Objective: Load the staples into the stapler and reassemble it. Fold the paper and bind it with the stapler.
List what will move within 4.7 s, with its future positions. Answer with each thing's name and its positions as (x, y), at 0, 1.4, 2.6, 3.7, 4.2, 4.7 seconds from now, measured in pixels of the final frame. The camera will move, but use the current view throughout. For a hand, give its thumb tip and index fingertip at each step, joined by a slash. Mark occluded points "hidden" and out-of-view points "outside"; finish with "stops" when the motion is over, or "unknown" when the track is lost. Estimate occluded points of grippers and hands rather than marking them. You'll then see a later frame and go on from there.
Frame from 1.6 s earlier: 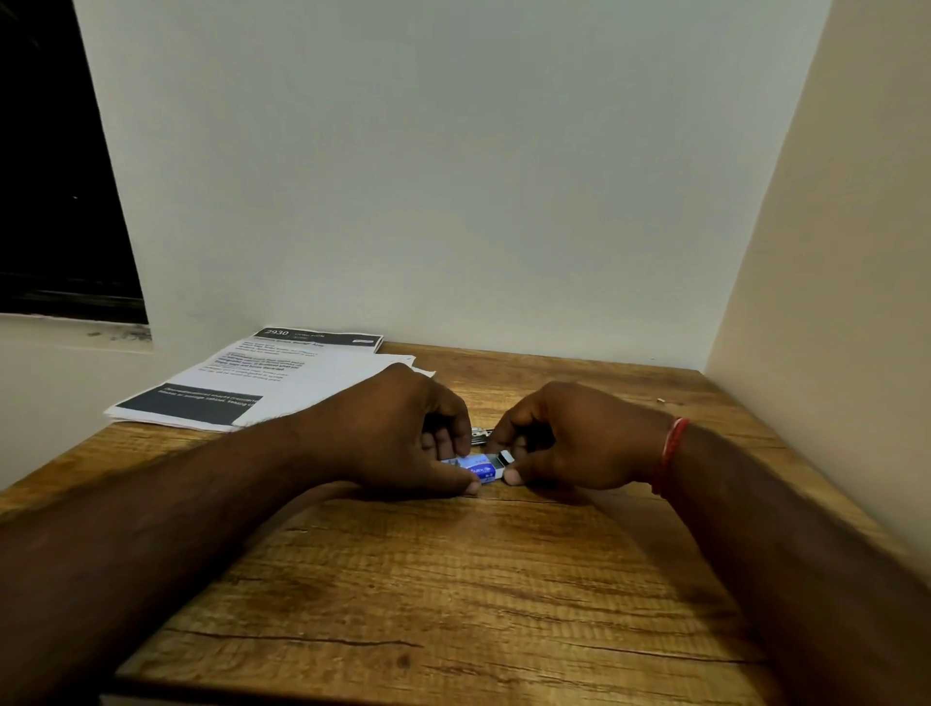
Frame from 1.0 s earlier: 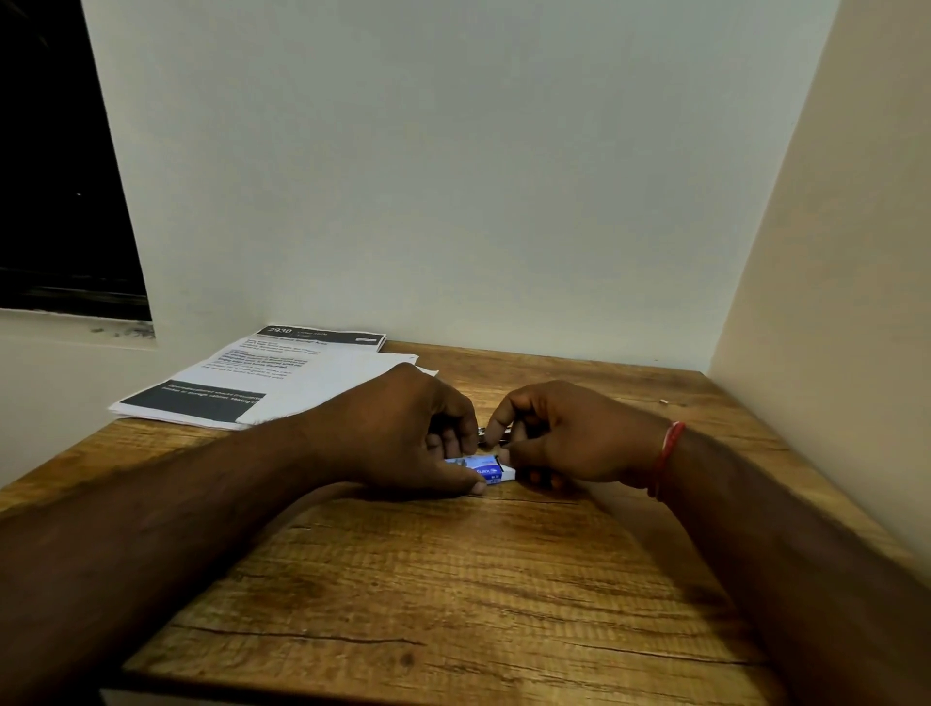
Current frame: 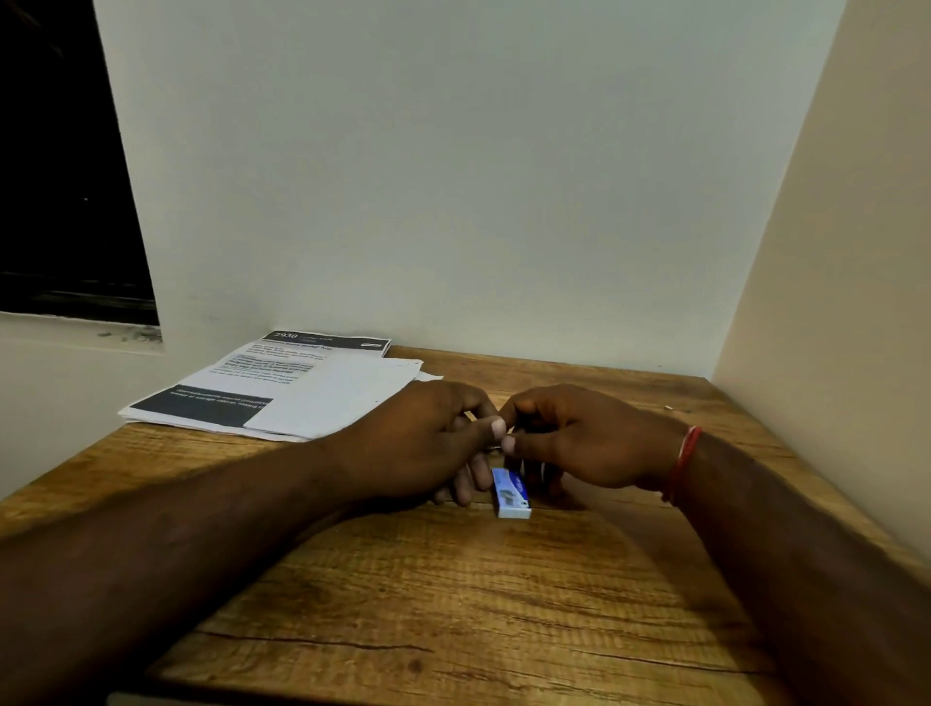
small blue and metal stapler: (490, 442) (490, 442) (476, 415) (460, 378) (463, 387) (503, 421)
small blue staple box: (511, 492) (596, 430) hidden hidden hidden hidden
strip of staples: (505, 435) (426, 402) hidden hidden hidden hidden
left hand: (500, 423)/(494, 443) (471, 411)/(452, 409) (439, 430)/(437, 428) (475, 405)/(467, 404) (476, 393)/(458, 385) (365, 396)/(298, 380)
right hand: (504, 438)/(503, 449) (582, 406)/(605, 414) (518, 412)/(517, 406) (488, 400)/(476, 379) (494, 397)/(488, 388) (500, 427)/(483, 405)

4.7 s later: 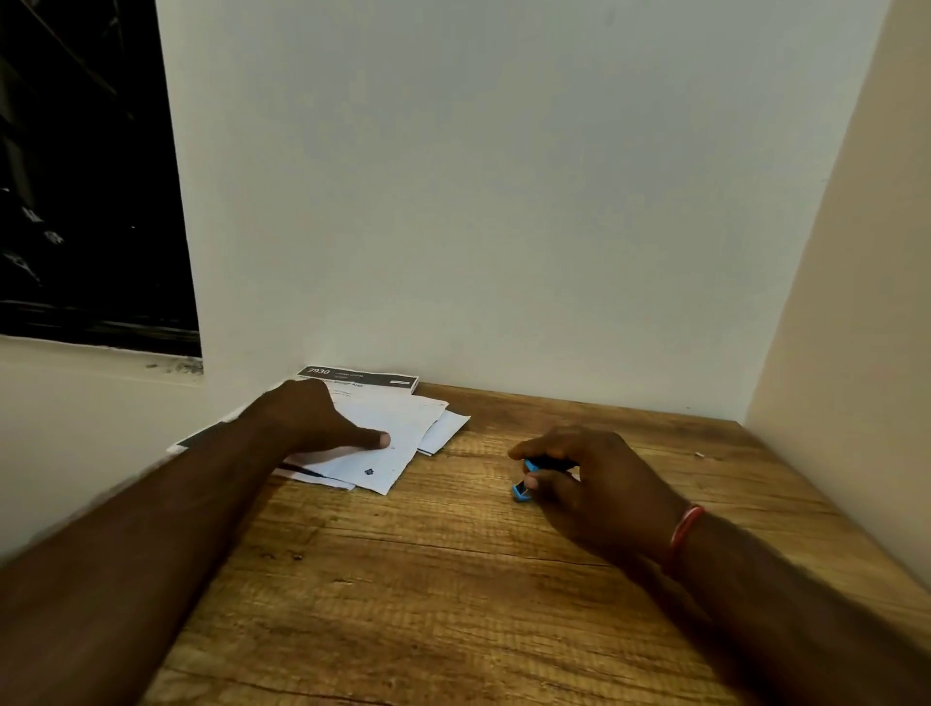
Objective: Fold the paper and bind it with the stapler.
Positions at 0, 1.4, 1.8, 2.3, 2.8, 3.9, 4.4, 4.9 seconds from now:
small blue and metal stapler: (535, 477) (565, 485) (565, 485) (565, 485) (565, 485) (565, 485) (552, 473) (561, 435)
creased white paper sheet: (371, 437) (504, 386) (503, 401) (501, 424) (515, 450) (474, 403) (466, 400) (466, 399)
left hand: (396, 437)/(331, 418) (445, 358)/(439, 337) (461, 388)/(463, 355) (461, 380)/(461, 368) (479, 411)/(482, 391) (453, 389)/(461, 369) (448, 385)/(452, 365) (458, 393)/(456, 359)
right hand: (528, 475)/(511, 451) (564, 407)/(563, 386) (558, 411)/(565, 382) (563, 400)/(564, 385) (568, 395)/(565, 392) (562, 405)/(566, 392) (544, 483)/(535, 457) (541, 427)/(530, 427)

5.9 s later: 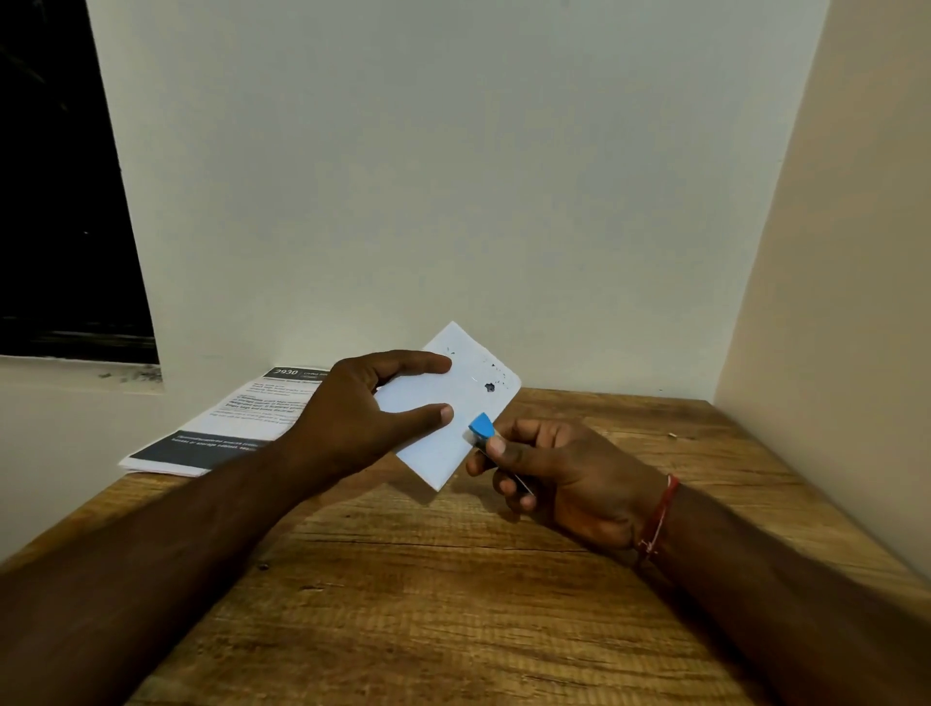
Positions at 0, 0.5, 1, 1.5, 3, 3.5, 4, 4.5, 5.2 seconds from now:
small blue and metal stapler: (499, 453) (526, 419) (529, 424) (535, 422) (514, 435) (518, 433) (509, 433) (490, 500) (502, 506)
creased white paper sheet: (448, 403) (458, 407) (462, 416) (467, 417) (465, 413) (467, 412) (446, 391) (449, 386) (457, 390)
left hand: (448, 408)/(444, 362) (455, 425)/(456, 370) (457, 432)/(464, 377) (459, 434)/(467, 376) (458, 432)/(466, 372) (459, 430)/(466, 373) (435, 397)/(442, 352) (435, 395)/(429, 369) (443, 388)/(443, 361)
right hand: (490, 449)/(471, 452) (520, 417)/(500, 417) (525, 420)/(506, 419) (529, 411)/(514, 413) (512, 431)/(494, 418) (512, 426)/(502, 422) (504, 445)/(499, 425) (470, 509)/(469, 462) (475, 466)/(471, 412)

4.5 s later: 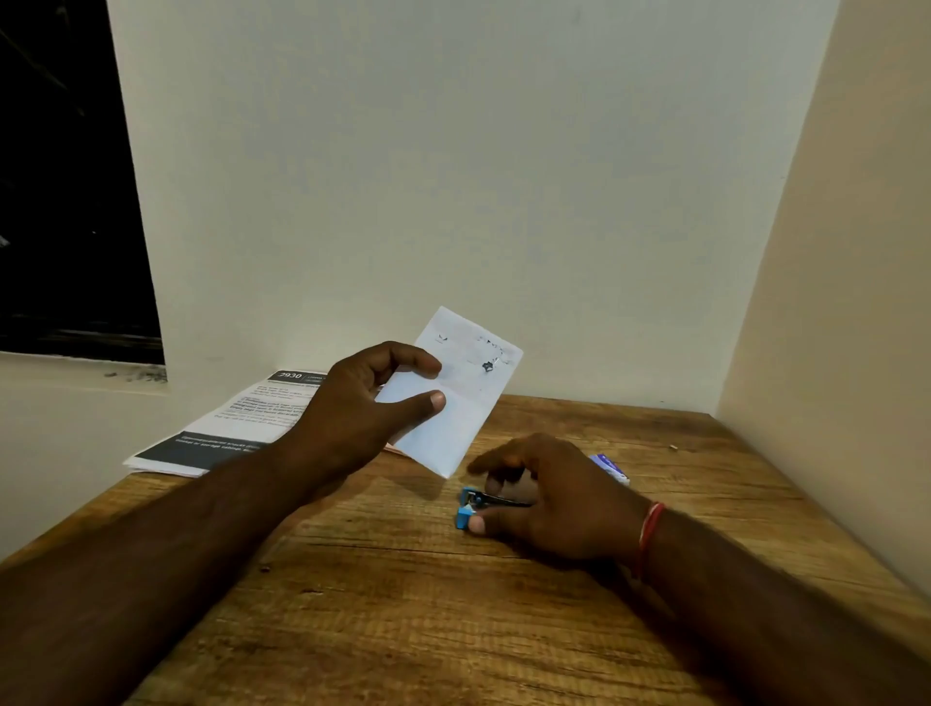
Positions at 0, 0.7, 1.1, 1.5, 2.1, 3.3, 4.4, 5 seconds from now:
creased white paper sheet: (451, 390) (459, 395) (470, 407) (475, 404) (483, 430) (490, 413) (495, 408) (478, 436)
left hand: (437, 399)/(432, 373) (445, 392)/(445, 364) (456, 408)/(458, 371) (452, 422)/(460, 399) (476, 411)/(477, 413) (478, 408)/(478, 413) (466, 411)/(468, 411) (474, 411)/(474, 418)
right hand: (470, 515)/(470, 468) (476, 471)/(473, 416) (487, 449)/(484, 406) (512, 413)/(493, 421) (494, 425)/(493, 427) (506, 411)/(488, 422) (515, 408)/(492, 412) (500, 426)/(486, 425)

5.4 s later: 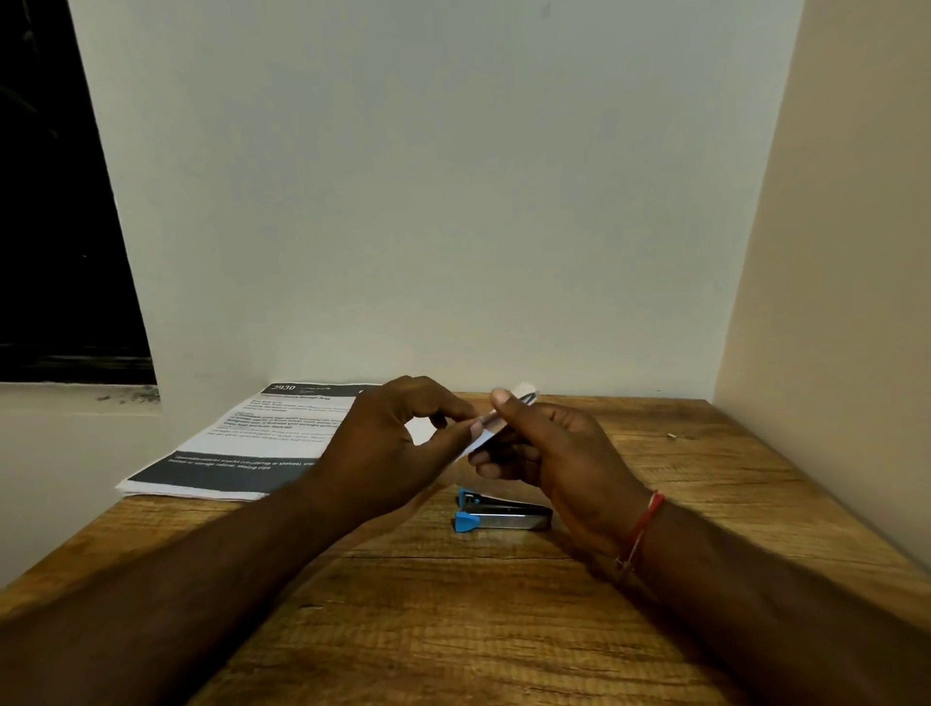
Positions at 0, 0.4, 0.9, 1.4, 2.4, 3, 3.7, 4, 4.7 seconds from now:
small blue and metal stapler: (502, 512) (502, 512) (502, 512) (486, 508) (493, 448) (495, 441) (499, 437) (476, 455) (483, 451)
creased white paper sheet: (487, 428) (470, 392) (472, 389) (439, 364) (474, 371) (483, 368) (481, 365) (488, 361) (487, 358)
left hand: (473, 426)/(471, 426) (444, 383)/(423, 340) (434, 404)/(432, 381) (410, 383)/(397, 352) (439, 394)/(426, 362) (447, 397)/(433, 372) (446, 401)/(433, 374) stops
right hand: (503, 399)/(481, 431) (508, 411)/(496, 411) (522, 401)/(504, 407) (467, 528)/(468, 494) (489, 439)/(476, 423) (491, 430)/(481, 408) (491, 424)/(486, 416) (474, 453)/(463, 424) (478, 445)/(470, 425)

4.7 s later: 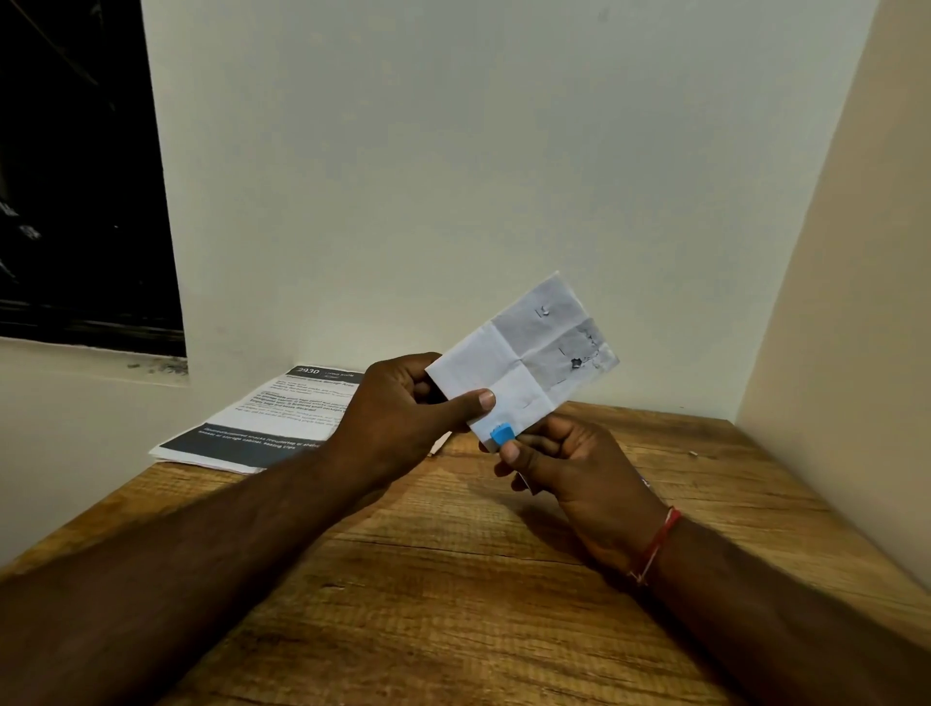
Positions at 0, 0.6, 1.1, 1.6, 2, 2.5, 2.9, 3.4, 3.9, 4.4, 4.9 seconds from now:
small blue and metal stapler: (511, 451) (503, 446) (500, 499) (513, 507) stops
creased white paper sheet: (521, 360) (514, 362) (498, 367) (520, 384) (520, 384) (525, 371) (526, 377) (529, 368) (556, 412) (545, 412) (529, 410)
left hand: (482, 396)/(471, 372) (480, 400)/(468, 377) (469, 393)/(446, 338) (495, 423)/(489, 382) (496, 413)/(488, 392) (501, 422)/(489, 390) (502, 421)/(495, 393) (496, 416)/(494, 406) (509, 426)/(504, 430) (503, 428)/(499, 436) (493, 422)/(490, 425)
right hand: (506, 445)/(498, 424) (501, 445)/(496, 427) (480, 499)/(482, 460) (521, 432)/(511, 408) (514, 442)/(509, 411) (516, 440)/(507, 407) (521, 437)/(509, 408) (518, 437)/(507, 422) (514, 437)/(506, 428) (504, 450)/(503, 447) (516, 431)/(505, 433)

